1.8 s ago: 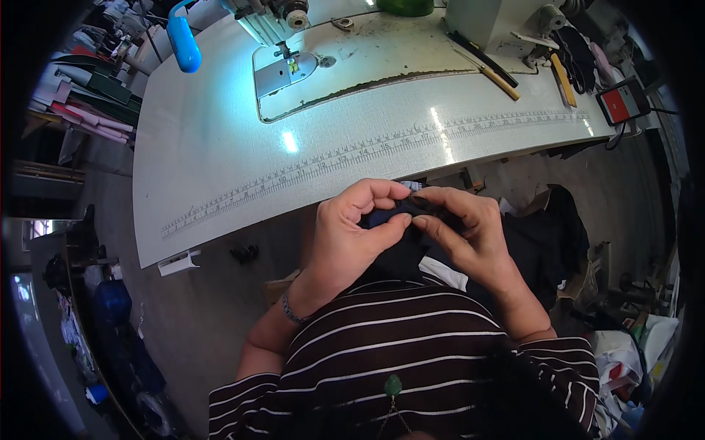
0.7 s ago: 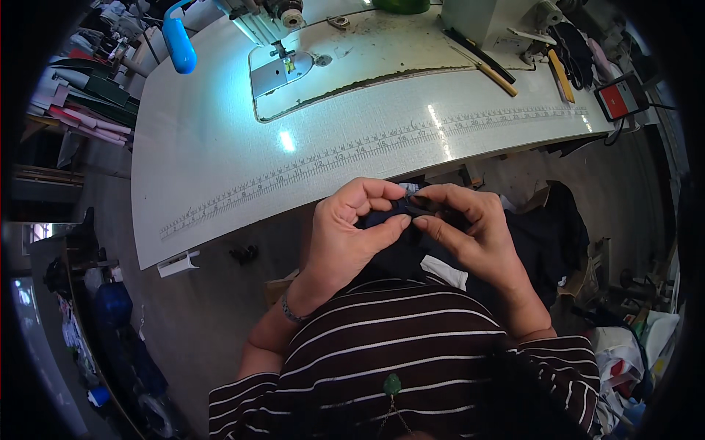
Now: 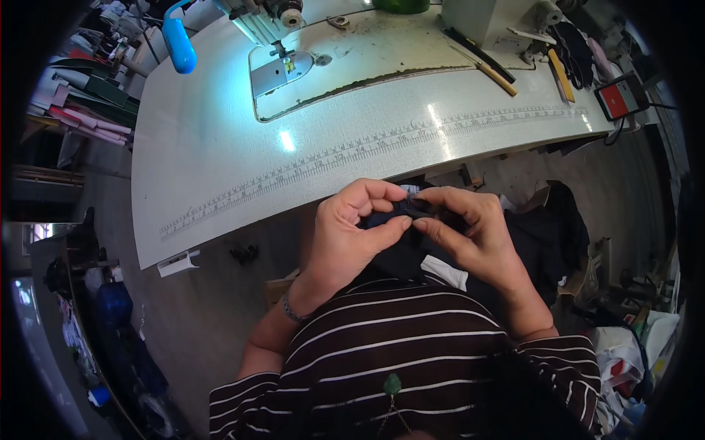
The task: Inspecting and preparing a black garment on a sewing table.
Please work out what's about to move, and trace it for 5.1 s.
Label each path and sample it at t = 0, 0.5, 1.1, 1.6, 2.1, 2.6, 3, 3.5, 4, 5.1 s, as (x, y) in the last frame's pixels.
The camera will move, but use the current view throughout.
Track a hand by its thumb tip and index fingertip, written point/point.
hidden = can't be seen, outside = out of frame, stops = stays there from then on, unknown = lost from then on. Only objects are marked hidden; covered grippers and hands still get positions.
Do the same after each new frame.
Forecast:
black garment with navy lining: (399, 244) (400, 245) (401, 249) (400, 248) (399, 246) (403, 242) (408, 219) (411, 217) (405, 214) (411, 227)
small black thread snips: (443, 214) (443, 214) (445, 219) (444, 218) (442, 216) (466, 217) (468, 208) (471, 196) (432, 220) (445, 226)
left hand: (405, 220)/(403, 196) (407, 221)/(402, 195) (408, 226)/(405, 198) (406, 226)/(404, 197) (407, 224)/(402, 196) (408, 221)/(398, 187) (386, 213)/(395, 198) (382, 215)/(392, 222) (386, 217)/(395, 226) (394, 223)/(398, 236)
right hand: (423, 225)/(421, 202) (423, 225)/(422, 201) (423, 230)/(422, 204) (419, 226)/(420, 202) (419, 227)/(417, 203) (430, 220)/(426, 184) (426, 221)/(421, 212) (448, 205)/(450, 157) (424, 229)/(420, 195) (428, 221)/(419, 202)

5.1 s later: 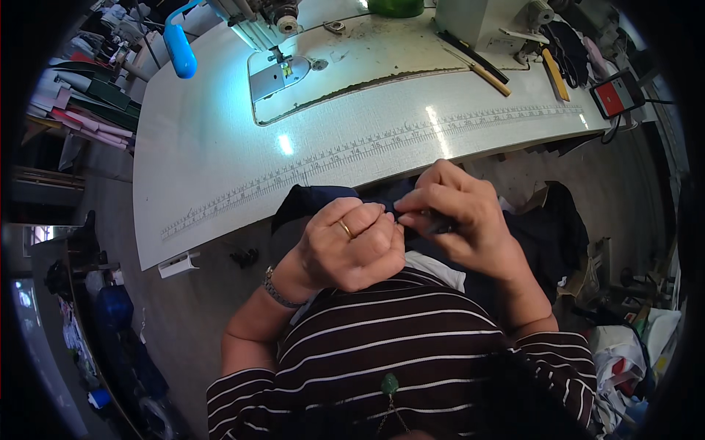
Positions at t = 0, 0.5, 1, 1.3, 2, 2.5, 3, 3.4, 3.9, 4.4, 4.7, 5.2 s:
black garment with navy lining: (405, 225) (412, 217) (386, 224) (420, 213) (414, 198) (413, 192) (425, 199) (448, 122) (438, 152) (439, 152) (436, 161) (434, 160)
small black thread snips: (438, 223) (509, 166) (503, 171) (498, 175) (479, 190) (466, 199) (486, 190) hidden hidden hidden hidden hidden
left hand: (389, 221)/(392, 234) (379, 210)/(386, 210) (394, 176)/(374, 159) (403, 225)/(392, 186) (419, 213)/(405, 176) (405, 197)/(392, 163) (409, 226)/(403, 196) (253, 131)/(339, 117) (384, 140)/(343, 107) (379, 139)/(367, 123) (369, 125)/(373, 113) (390, 137)/(390, 127)
right hand: (421, 220)/(412, 201) (465, 176)/(483, 136) (400, 231)/(405, 216) (464, 159)/(443, 160) (430, 185)/(420, 176) (422, 200)/(420, 182) (451, 184)/(457, 150) (520, 127)/(512, 110) (507, 138)/(496, 125) (513, 150)/(504, 136) (507, 158)/(501, 143) (507, 173)/(543, 152)

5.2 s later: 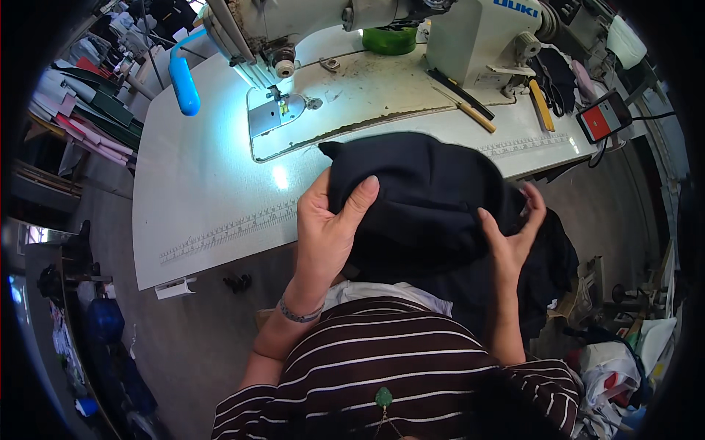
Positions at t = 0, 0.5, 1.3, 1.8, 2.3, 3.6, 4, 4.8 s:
black garment with navy lining: (416, 203) (404, 222) (409, 227) (401, 231) (402, 225) (403, 222) (403, 227) (407, 220)
small black thread snips: hidden hidden (450, 235) (465, 223) hidden (441, 238) (456, 229) (461, 237)
left hand: (376, 183)/(376, 172) (394, 196)/(397, 186) (406, 212)/(401, 199) (387, 201)/(387, 193) (393, 208)/(390, 196) (394, 222)/(389, 206) (390, 213)/(386, 199) (384, 207)/(385, 194)
right hand: (490, 209)/(525, 186) (426, 229)/(426, 225) (422, 224)/(425, 230) (441, 219)/(446, 190) (418, 240)/(422, 220) (411, 236)/(418, 236) (423, 224)/(426, 225) (416, 244)/(417, 233)

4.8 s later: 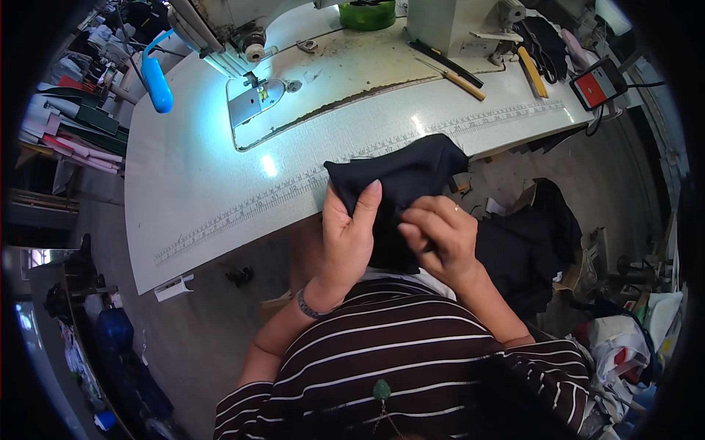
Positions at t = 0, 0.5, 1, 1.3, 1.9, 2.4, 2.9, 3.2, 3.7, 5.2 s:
black garment with navy lining: (399, 196) (405, 202) (405, 201) (404, 200) (398, 201) (403, 208) (390, 204) (401, 212) (392, 204) (425, 203)
small black thread snips: (457, 211) (460, 216) (465, 221) (454, 226) (454, 216) hidden hidden hidden hidden hidden
right hand: (410, 221)/(410, 210) (426, 211)/(432, 200) (441, 205)/(449, 193) (418, 220)/(432, 209) (427, 213)/(430, 196) (433, 231)/(430, 226) (422, 241)/(426, 221) (439, 239)/(454, 226) (464, 251)/(462, 226) (458, 171)/(457, 154)

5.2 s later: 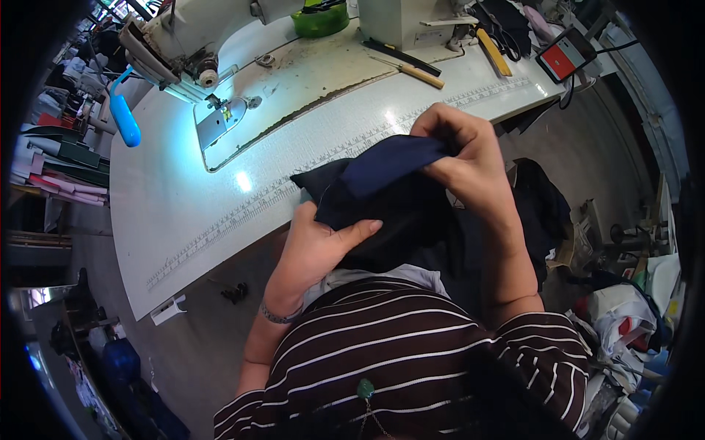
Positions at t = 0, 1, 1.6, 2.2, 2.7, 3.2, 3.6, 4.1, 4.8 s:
black garment with navy lining: (388, 200) (369, 209) (410, 222) (350, 184) (418, 217) (384, 201) (377, 201) (370, 201) (375, 210)
left hand: (383, 222)/(373, 186) (365, 222)/(353, 185) (335, 177)/(378, 172) (279, 176)/(333, 144) (394, 239)/(401, 214) (378, 207)/(389, 187) (360, 200)/(379, 195) (291, 197)/(341, 235) (360, 223)/(386, 188)
right hand: (416, 163)/(413, 147) (413, 210)/(410, 193) (549, 276)/(543, 285) (417, 222)/(432, 151) (434, 152)/(448, 153) (440, 170)/(454, 151) (445, 180)/(443, 193) (445, 191)/(435, 197) (416, 241)/(404, 239)

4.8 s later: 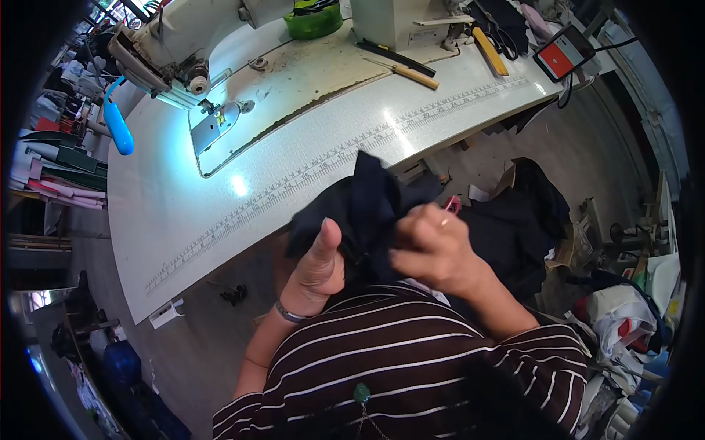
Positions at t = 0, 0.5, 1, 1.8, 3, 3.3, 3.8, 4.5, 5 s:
black garment with navy lining: (369, 214) (358, 209) (350, 218) (355, 224) (360, 199) (331, 207) (383, 225) (388, 236) (382, 233)
left hand: (353, 228)/(381, 192) (329, 221)/(358, 196) (316, 219)/(338, 201) (313, 217)/(329, 194) (296, 183)/(309, 168) (301, 189)/(312, 171) (387, 246)/(363, 167) (397, 232)/(391, 195) (365, 232)/(376, 210)
right hand: (410, 245)/(399, 243) (430, 222)/(429, 185) (416, 251)/(413, 241) (432, 237)/(446, 236) (426, 236)/(490, 169) (402, 209)/(385, 188) (387, 194)/(404, 221) (386, 226)/(400, 213) (396, 220)/(396, 204)

